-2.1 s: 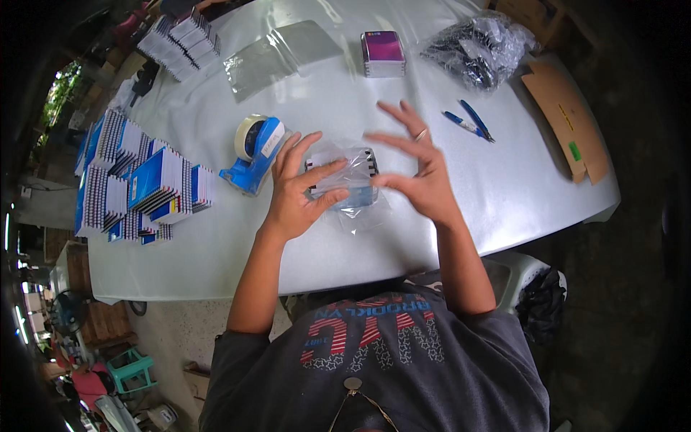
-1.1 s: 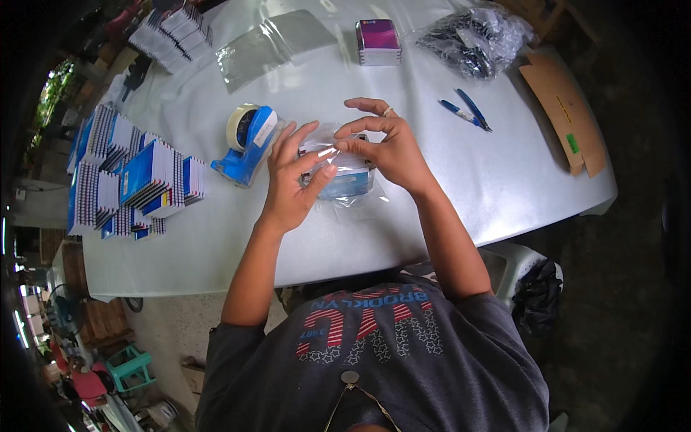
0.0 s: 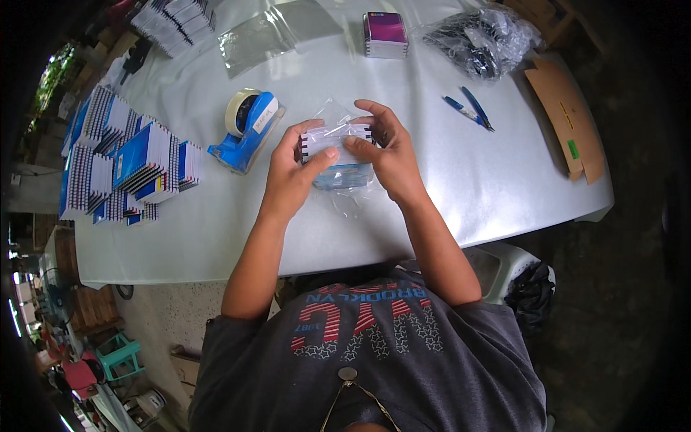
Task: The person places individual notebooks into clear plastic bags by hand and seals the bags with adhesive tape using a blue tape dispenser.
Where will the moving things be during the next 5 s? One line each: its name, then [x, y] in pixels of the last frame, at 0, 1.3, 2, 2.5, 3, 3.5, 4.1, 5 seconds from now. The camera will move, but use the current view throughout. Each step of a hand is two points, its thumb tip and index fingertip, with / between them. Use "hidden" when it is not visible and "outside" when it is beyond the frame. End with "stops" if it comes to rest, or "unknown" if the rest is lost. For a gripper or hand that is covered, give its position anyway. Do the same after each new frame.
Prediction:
plastic-wrapped stack of blue spiral notebooks: [339, 154] [347, 156] [337, 158] [332, 152] [330, 151] [333, 148] [330, 153] [322, 156]
left hand: [334, 150]/[321, 123] [345, 158]/[345, 149] [243, 146]/[236, 136] [233, 140]/[236, 153] [232, 169]/[234, 178] [312, 157]/[331, 186] [328, 178]/[322, 190] [261, 137]/[275, 105]
right hand: [345, 143]/[356, 106] [363, 160]/[353, 127] [356, 176]/[340, 171] [352, 169]/[338, 165] [350, 168]/[345, 168] [346, 175]/[344, 178] [352, 188]/[334, 158] [366, 124]/[351, 107]

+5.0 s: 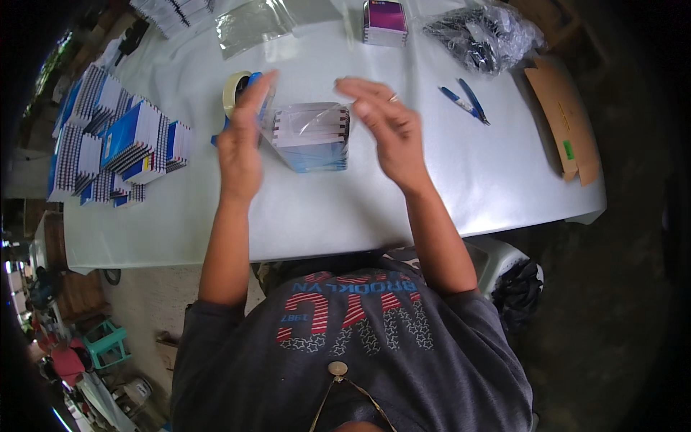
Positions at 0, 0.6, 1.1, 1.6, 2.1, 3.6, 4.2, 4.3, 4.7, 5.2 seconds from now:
plastic-wrapped stack of blue spiral notebooks: [312, 136] [330, 128] [330, 128] [330, 129] [332, 128] [328, 126] [336, 127] [337, 126] [329, 126] [322, 124]
left hand: [250, 114]/[267, 83] [321, 162]/[283, 105] [327, 167]/[303, 116] [265, 128]/[293, 78] [303, 167]/[298, 126] [292, 171]/[297, 119] [314, 171]/[310, 103] [305, 168]/[305, 97] [279, 143]/[286, 85] [285, 47]/[292, 36]
right hand: [359, 105]/[345, 88] [332, 155]/[379, 96] [331, 164]/[358, 110] [360, 155]/[375, 95] [359, 163]/[352, 121] [346, 134]/[353, 121] [366, 153]/[360, 121] [362, 156]/[353, 120] [345, 164]/[321, 131] [345, 162]/[320, 135]

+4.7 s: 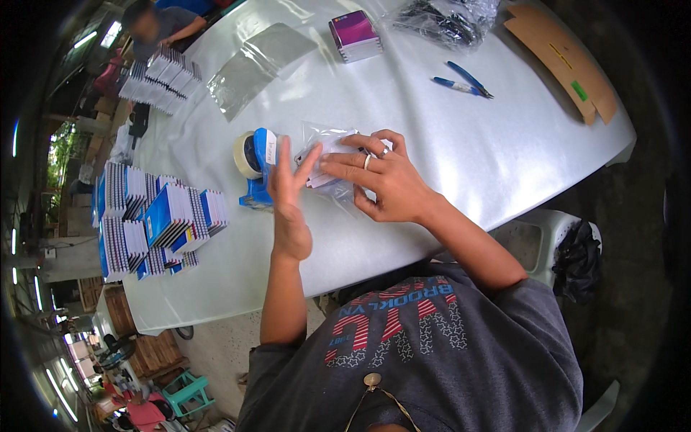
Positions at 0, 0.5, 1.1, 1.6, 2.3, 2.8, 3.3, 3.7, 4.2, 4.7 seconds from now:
left hand: [285, 199]/[279, 140] [263, 107]/[267, 92] [332, 194]/[314, 172] [335, 183]/[316, 161] [340, 171]/[330, 163] [347, 180]/[321, 147] [336, 174]/[327, 173] [342, 180]/[329, 161] [333, 174]/[327, 168] [327, 165]/[321, 157]
right hand: [361, 191]/[326, 170] [361, 188]/[328, 173] [343, 181]/[329, 164] [376, 182]/[328, 130] [360, 182]/[327, 121] [347, 162]/[322, 120] [350, 174]/[333, 130] [356, 172]/[344, 159] [349, 169]/[342, 159] [343, 157]/[342, 150]

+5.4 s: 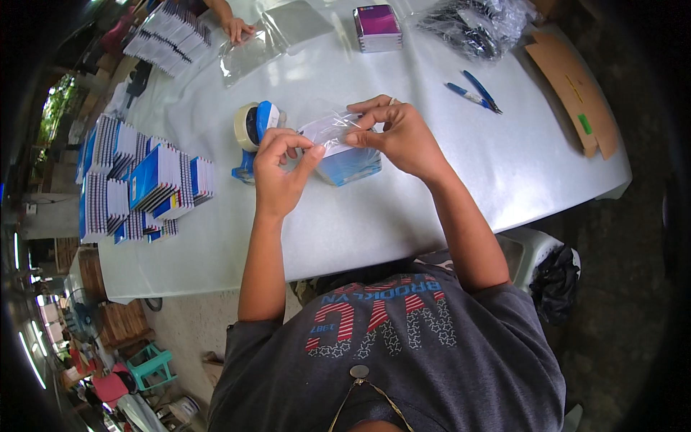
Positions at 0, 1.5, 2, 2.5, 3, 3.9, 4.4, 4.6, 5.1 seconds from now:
left hand: [322, 153]/[307, 144] [305, 126]/[261, 93] [308, 182]/[295, 132] [348, 179]/[333, 141] [349, 179]/[344, 148] [350, 170]/[343, 163] [349, 160]/[344, 155] [343, 155]/[341, 149] [343, 150]/[337, 142]
right hand: [349, 140]/[351, 135] [355, 127]/[383, 86] [390, 177]/[366, 117] [362, 185]/[375, 118] [376, 181]/[365, 134] [364, 175]/[358, 158] [361, 156]/[361, 146] [358, 149]/[359, 142] [359, 144]/[359, 136]

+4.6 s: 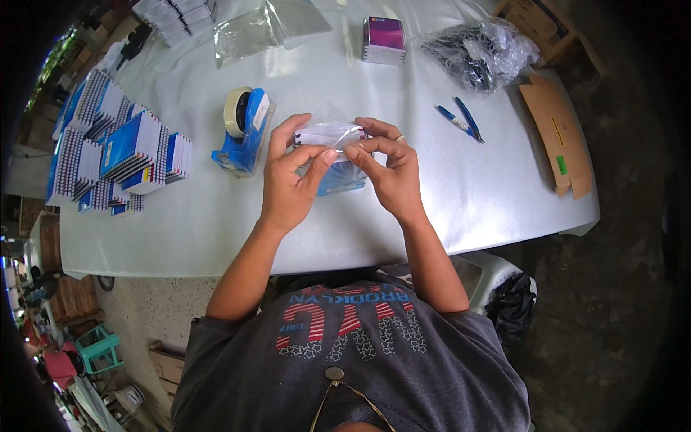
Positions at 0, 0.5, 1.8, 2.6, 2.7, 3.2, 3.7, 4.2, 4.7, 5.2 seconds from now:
left hand: [333, 156]/[330, 150] [334, 151]/[328, 142] [341, 132]/[340, 122] [341, 163]/[346, 151] [342, 166]/[347, 153] [327, 175]/[340, 166] [213, 136]/[209, 136] [206, 159]/[220, 161] [244, 156]/[290, 177] [327, 172]/[325, 203]
right hand: [348, 153]/[349, 147] [349, 148]/[350, 140] [343, 143]/[346, 129] [339, 183]/[348, 137] [339, 181]/[346, 137] [338, 176]/[340, 152] [337, 178]/[340, 169] [340, 177]/[347, 170] [338, 179]/[345, 172] [341, 182]/[336, 153]

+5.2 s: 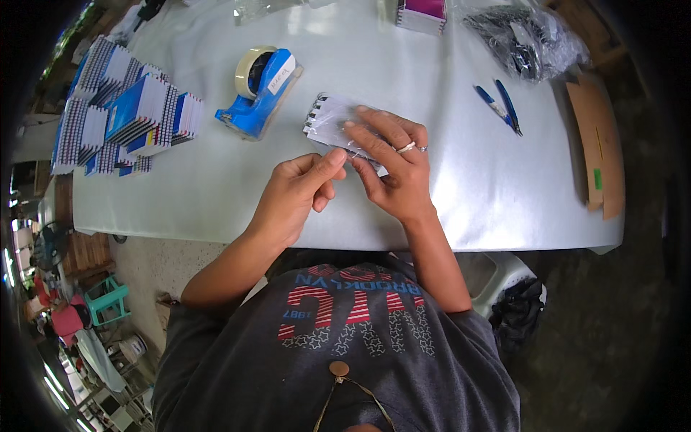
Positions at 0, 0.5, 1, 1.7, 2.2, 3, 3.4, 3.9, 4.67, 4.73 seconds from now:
plastic-wrapped stack of blue spiral notebooks: [342, 131] [355, 127] [374, 79] [416, 14] stops
blue tape dispenser: [260, 92] [260, 92] [260, 92] [260, 92] [259, 91] [272, 90] [267, 90] [249, 57] [241, 57] [241, 57]
clear plastic bag: hidden hidden hidden outside outside outside outside outside [355, 130] [359, 139]
left hand: [338, 146]/[333, 180] [337, 155]/[312, 169] [324, 151]/[313, 146] [319, 145]/[309, 147] [264, 115]/[226, 110] [279, 118]/[244, 109] [276, 113]/[242, 107] [265, 75]/[234, 80] [309, 162]/[304, 139] [306, 171]/[301, 148]
right hand: [355, 157]/[351, 125] [360, 151]/[351, 118] [390, 84]/[384, 25] [413, 9]/outside [298, 13]/[293, 9] [290, 0]/[290, 1] outside outside [329, 194]/[322, 169] [332, 193]/[326, 169]

